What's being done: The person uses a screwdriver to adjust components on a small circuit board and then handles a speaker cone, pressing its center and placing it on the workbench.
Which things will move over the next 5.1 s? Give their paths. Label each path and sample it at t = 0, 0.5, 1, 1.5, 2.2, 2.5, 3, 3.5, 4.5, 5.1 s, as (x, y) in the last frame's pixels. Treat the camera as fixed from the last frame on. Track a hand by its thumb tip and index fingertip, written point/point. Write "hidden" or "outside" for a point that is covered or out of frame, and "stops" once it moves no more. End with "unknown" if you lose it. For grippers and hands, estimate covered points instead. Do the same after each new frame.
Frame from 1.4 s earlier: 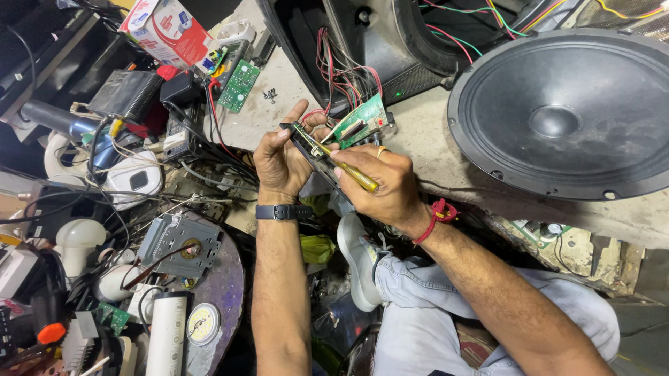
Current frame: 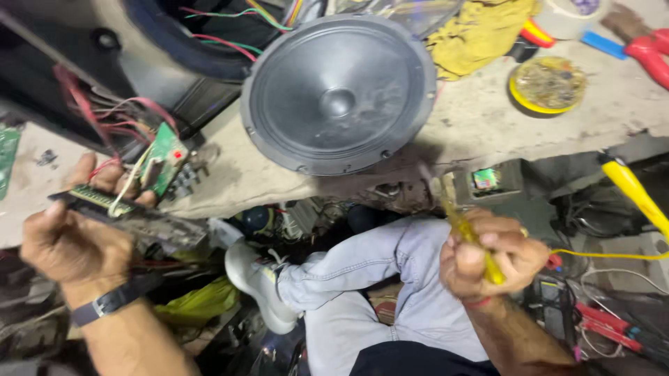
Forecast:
yellow-handled screwdriver: (467, 234) (454, 95) (485, 84) hidden hidden hidden hidden hidden hidden hidden
black panel with small circuit board: (131, 215) (131, 223) (159, 209) (162, 206) (152, 217) stops
flat blue blade: (604, 45) (604, 45) hidden hidden (72, 160) (104, 162) (104, 173) (106, 175) (108, 178) (111, 179)
left hand: (52, 216)/(93, 173) (86, 182)/(119, 146) (86, 201)/(108, 158) (84, 198)/(104, 153) (74, 204)/(104, 155) (73, 206)/(107, 149) (71, 206)/(106, 144) (72, 205)/(109, 143) (74, 203)/(110, 144) (75, 204)/(107, 148)
right hand: (466, 242)/(489, 232) (488, 117)/(495, 108) unknown

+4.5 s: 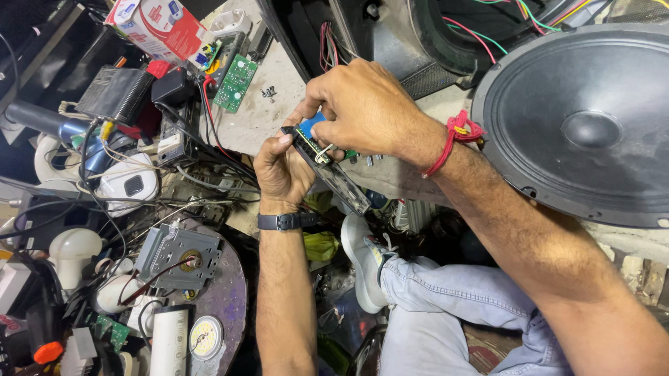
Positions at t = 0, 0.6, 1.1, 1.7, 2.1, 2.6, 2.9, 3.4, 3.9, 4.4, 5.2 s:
black panel with small circuit board: (325, 170) (326, 170) (327, 170) (329, 171) (328, 171) (328, 171) (326, 171) (324, 171) (316, 176) (311, 173) (312, 171)
flat blue blade: (311, 125) (311, 128) (316, 125) (321, 119) (318, 118) (314, 82) (318, 101) (292, 90) (295, 127) (290, 127) (293, 120)
left hand: (286, 137)/(321, 96) (285, 137)/(317, 99) (290, 138)/(317, 97) (292, 138)/(318, 97) (290, 138)/(320, 97) (288, 139)/(314, 102) (286, 139)/(314, 101) (283, 140)/(307, 101) (276, 142)/(302, 107) (271, 140)/(300, 100) (271, 138)/(295, 105)
right hand: (320, 128)/(309, 114) (319, 130)/(312, 112) (318, 128)/(317, 111) (320, 128)/(321, 114) (316, 123)/(313, 111) (322, 84)/(322, 67) (322, 97)/(312, 81) (297, 86)/(294, 65) (293, 115)/(292, 101) (292, 114)/(295, 102) (294, 113)/(297, 97)

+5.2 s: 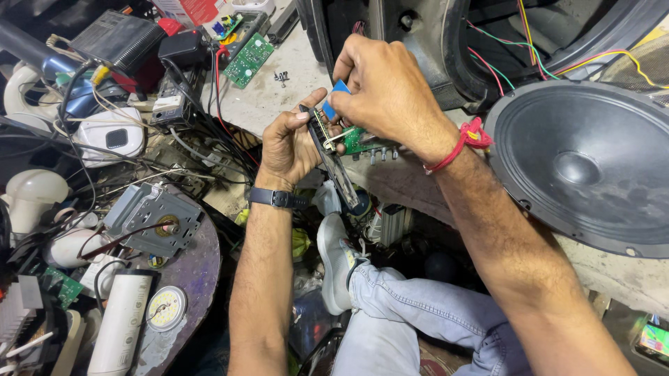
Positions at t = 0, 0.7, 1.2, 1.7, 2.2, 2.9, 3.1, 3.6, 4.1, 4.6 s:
black panel with small circuit board: (329, 156) (330, 154) (331, 154) (330, 154) (331, 156) (330, 156) (330, 156) (336, 154) (345, 161) (359, 176)
flat blue blade: (336, 99) (334, 106) (333, 107) (333, 107) (332, 106) (334, 99) (332, 77) (369, 237) outside outside
left hand: (301, 114)/(328, 90) (304, 111)/(336, 85) (305, 111)/(336, 85) (305, 110)/(338, 84) (305, 112)/(339, 83) (304, 112)/(336, 87) (304, 114)/(334, 90) (313, 111)/(335, 90) (321, 102)/(335, 87) (334, 111)/(317, 84)
right hand: (337, 93)/(343, 79) (332, 108)/(334, 94) (333, 106)/(335, 93) (331, 105)/(335, 93) (332, 105)/(335, 92) (332, 95)/(337, 84) (331, 73)/(338, 62) (388, 243)/(397, 228) outside outside

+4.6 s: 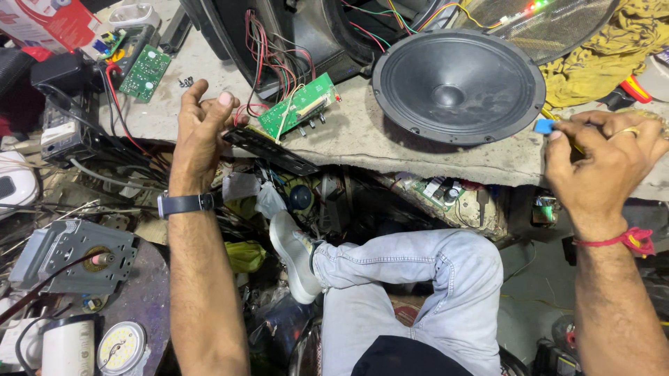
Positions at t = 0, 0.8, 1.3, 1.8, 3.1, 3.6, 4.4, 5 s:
flat blue blade: (545, 126) (542, 138) outside outside stops
round black speaker cone: (454, 92) (454, 92) (454, 92) (454, 92) (462, 108) (462, 110) (462, 107) (462, 105)
left hand: (227, 97)/(205, 83) (219, 203)/(197, 188) (285, 279)/(272, 268) (352, 280)/(333, 260) (493, 121)/(433, 32) (488, 145)/(434, 48) stops
right hand: (569, 153)/(565, 139) (548, 151)/(560, 138) outside (634, 137)/(653, 127) (499, 61)/(495, 39) (486, 76)/(488, 50) (485, 74)/(486, 49) (489, 70)/(490, 50)

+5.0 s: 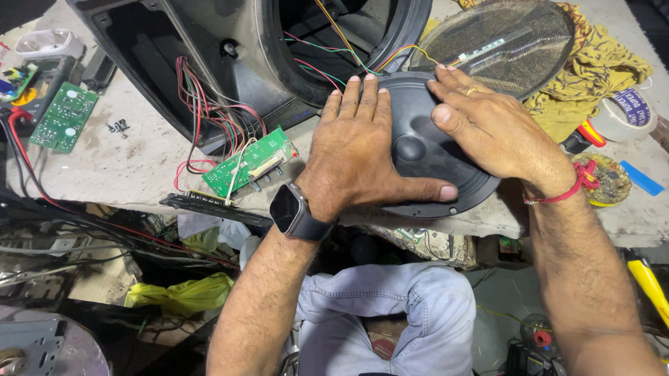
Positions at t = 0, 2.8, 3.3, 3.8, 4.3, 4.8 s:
round black speaker cone: (413, 147) (397, 196) (397, 196) (402, 163) (406, 150) (404, 142)

